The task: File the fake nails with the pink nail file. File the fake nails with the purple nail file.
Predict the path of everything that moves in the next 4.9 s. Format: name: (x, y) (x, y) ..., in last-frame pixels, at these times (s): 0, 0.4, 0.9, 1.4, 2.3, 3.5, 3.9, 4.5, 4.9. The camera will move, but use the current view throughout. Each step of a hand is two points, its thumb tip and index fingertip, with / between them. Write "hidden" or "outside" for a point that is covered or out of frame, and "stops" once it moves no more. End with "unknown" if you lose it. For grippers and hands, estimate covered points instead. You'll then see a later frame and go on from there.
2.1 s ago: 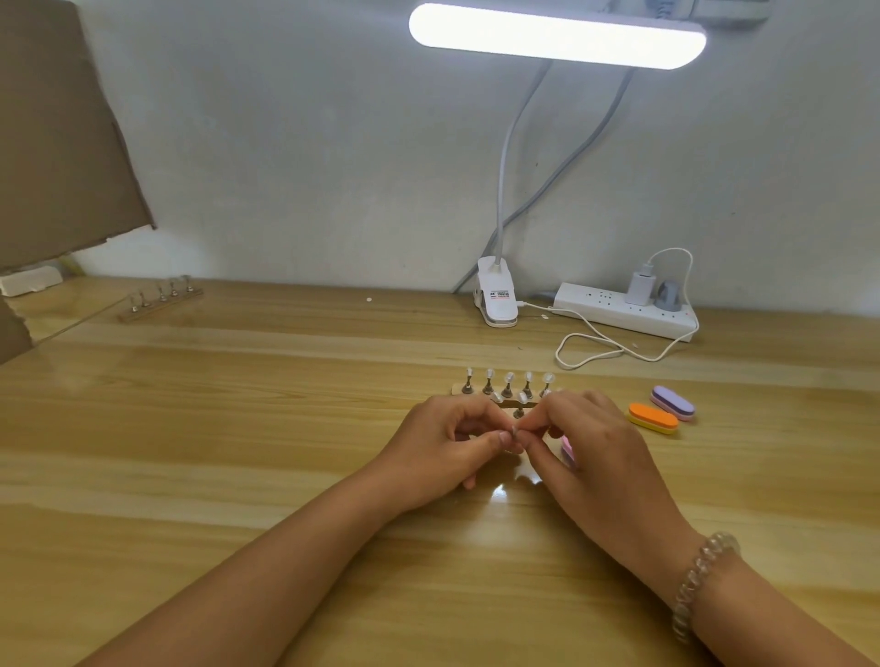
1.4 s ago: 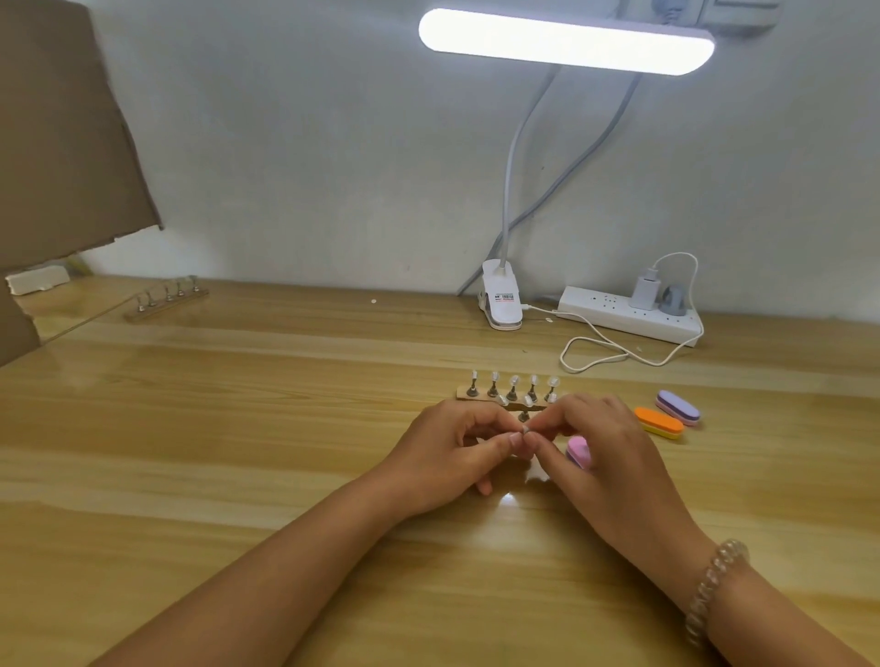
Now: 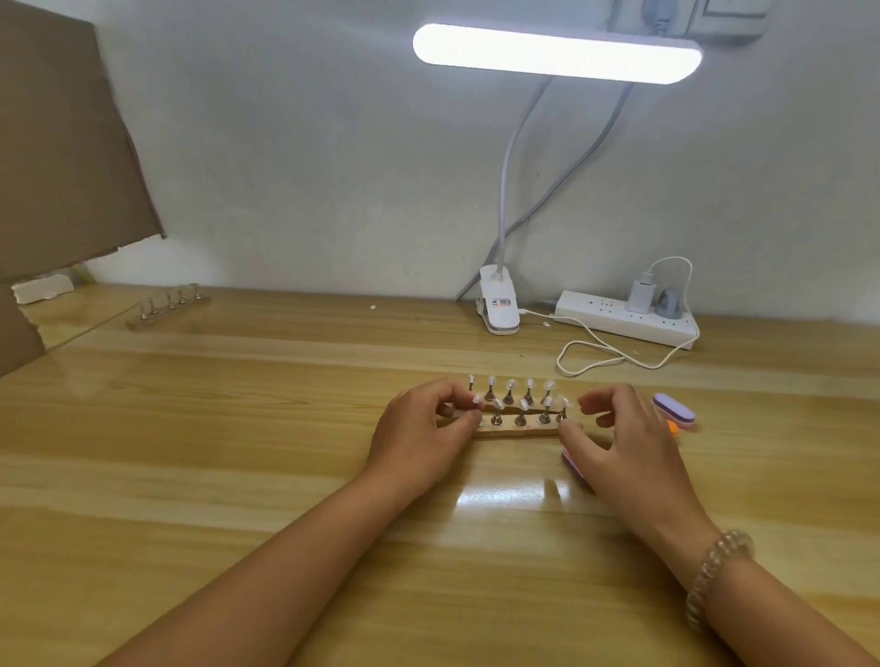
pink and purple nail buffer: (572, 463) (572, 463) (572, 463) (572, 463) (531, 433) stops
fake nail on metal peg: (498, 413) (496, 413) (487, 413) (502, 436) (492, 427) (512, 438) stops
left hand: (478, 409)/(479, 405) (484, 421)/(483, 417) (495, 416)/(484, 401) (502, 444)/(493, 442) (496, 441)/(499, 438) (507, 448)/(521, 447) (509, 441)/(515, 451) (514, 452)/(523, 458) (511, 452)/(524, 460)
right hand: (561, 421)/(576, 403) (546, 428)/(565, 404) (532, 450)/(563, 403) (533, 446)/(578, 391) (522, 454)/(542, 428) (515, 458)/(525, 414) (529, 446)/(517, 410) (513, 450)/(534, 429) (511, 452)/(536, 430)

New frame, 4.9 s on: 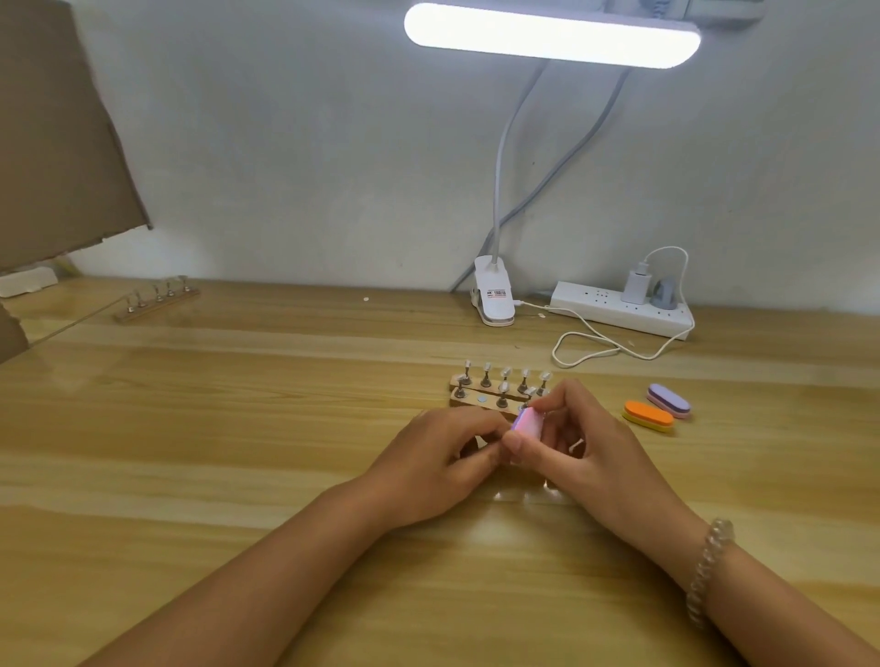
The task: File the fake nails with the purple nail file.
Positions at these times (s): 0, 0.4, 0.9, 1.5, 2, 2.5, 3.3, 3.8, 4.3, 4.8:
pink and purple nail buffer: (527, 424) (519, 440) (524, 420) (517, 434) (527, 425) (517, 436) (546, 418) (523, 433) stops
right hand: (507, 444)/(532, 422) (502, 458)/(526, 434) (509, 433)/(527, 413) (497, 457)/(522, 423) (503, 442)/(533, 424) (494, 456)/(531, 432) (564, 397)/(544, 427) (527, 416)/(529, 423) (510, 451)/(518, 417) (500, 455)/(531, 423)

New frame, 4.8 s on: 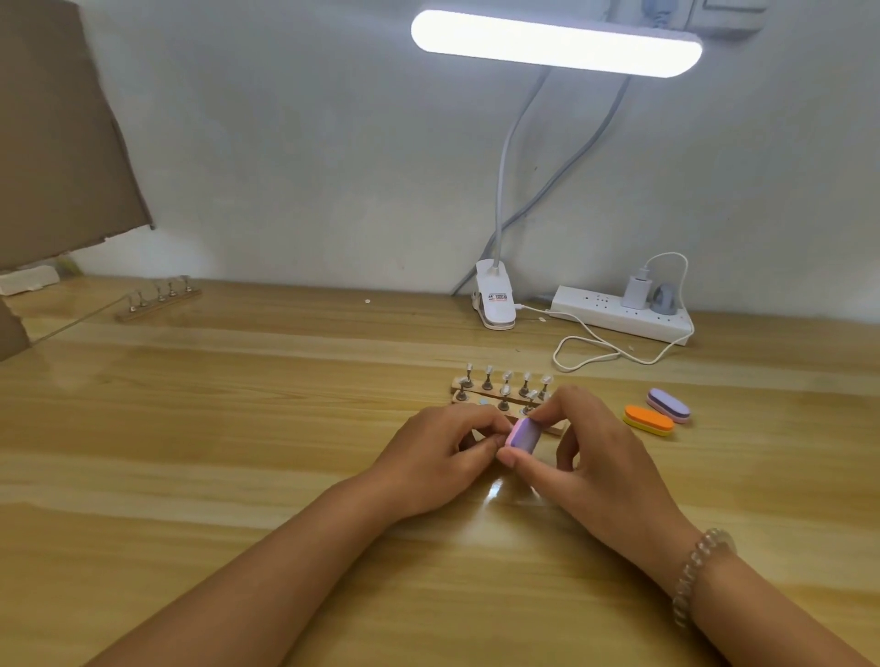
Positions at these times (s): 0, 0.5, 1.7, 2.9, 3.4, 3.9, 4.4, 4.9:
pink and purple nail buffer: (523, 436) (532, 424) (531, 424) (522, 440) (535, 420) (525, 426) (531, 427) (534, 420)
right hand: (503, 458)/(533, 427) (513, 440)/(544, 421) (510, 436)/(540, 420) (496, 457)/(537, 430) (511, 439)/(545, 410) (505, 446)/(537, 412) (507, 444)/(539, 416) (510, 446)/(542, 404)

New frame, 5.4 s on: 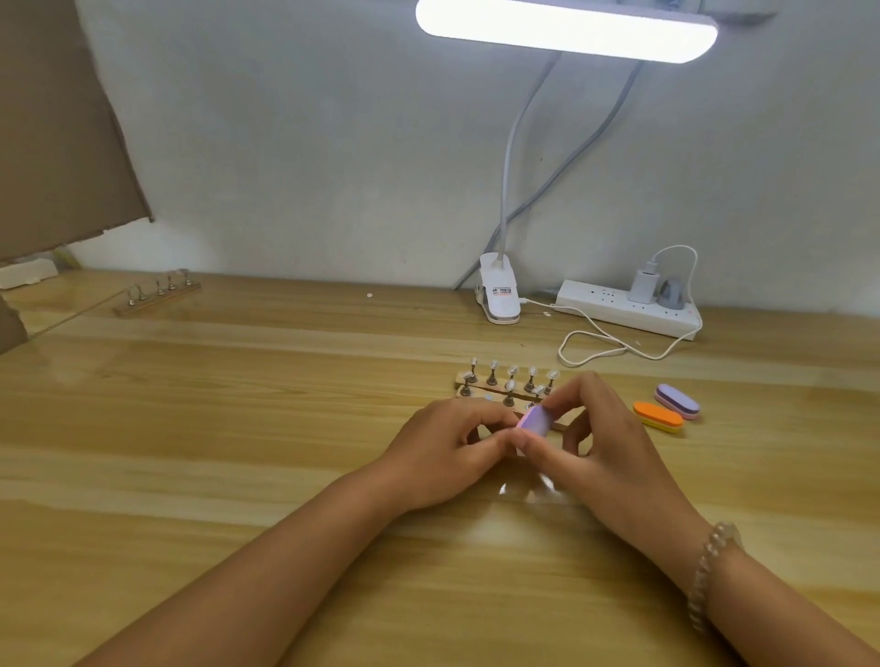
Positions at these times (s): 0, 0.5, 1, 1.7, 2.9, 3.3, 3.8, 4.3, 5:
pink and purple nail buffer: (533, 422) (531, 432) (523, 436) (513, 455) (534, 431) (532, 442) (541, 430) (538, 417) (530, 419)
right hand: (513, 438)/(545, 414) (510, 454)/(540, 424) (504, 459)/(542, 430) (497, 490)/(534, 446) (512, 447)/(545, 429) (507, 459)/(548, 434) (510, 436)/(551, 421) (524, 427)/(544, 415) (524, 432)/(531, 412)

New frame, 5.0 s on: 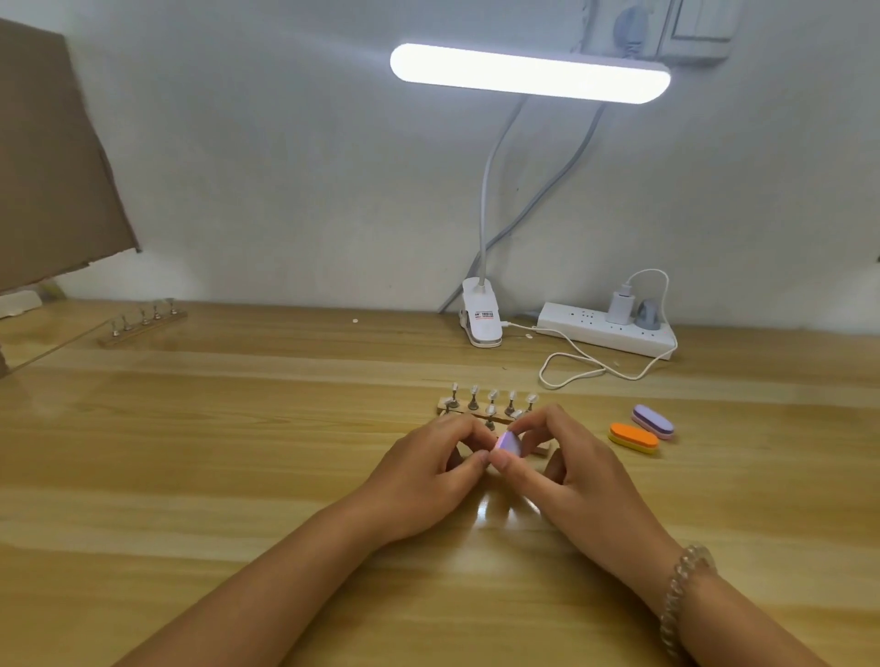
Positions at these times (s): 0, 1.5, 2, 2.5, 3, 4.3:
right hand: (499, 459)/(509, 438) (493, 451)/(526, 447) (484, 474)/(515, 460) (504, 453)/(516, 434) (502, 460)/(507, 440) (506, 451)/(512, 430)

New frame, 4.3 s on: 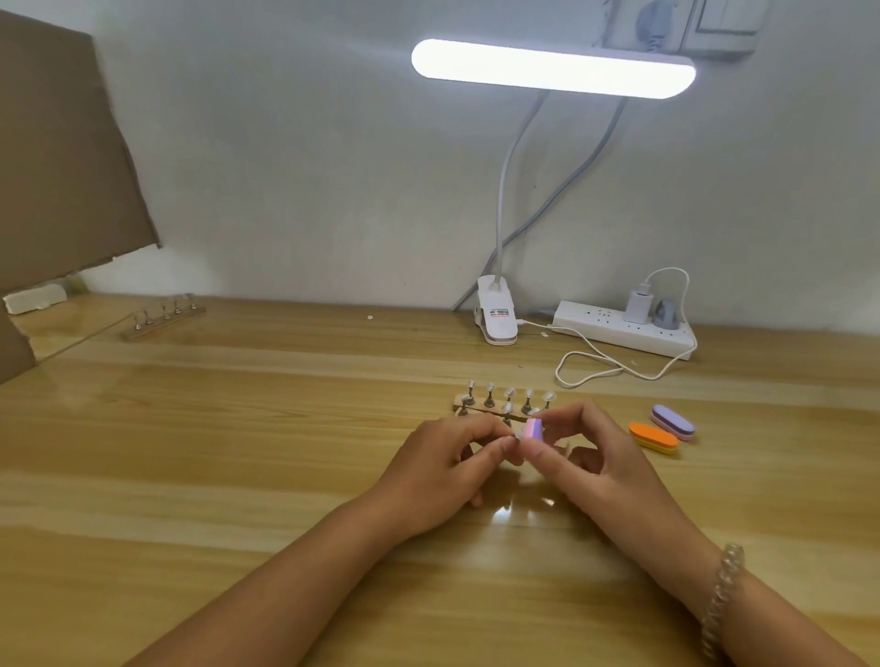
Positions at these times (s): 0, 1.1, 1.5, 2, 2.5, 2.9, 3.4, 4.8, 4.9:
pink and purple nail buffer: (532, 432) (531, 452) (539, 440) (527, 458) (536, 439) (534, 445) (527, 454) (544, 433) (553, 423)
right hand: (527, 448)/(531, 427) (515, 468)/(535, 447) (520, 454)/(541, 437) (512, 473)/(530, 455) (523, 450)/(538, 435) (514, 460)/(535, 440) (511, 470)/(532, 451) (534, 440)/(544, 424) (542, 427)/(549, 415)

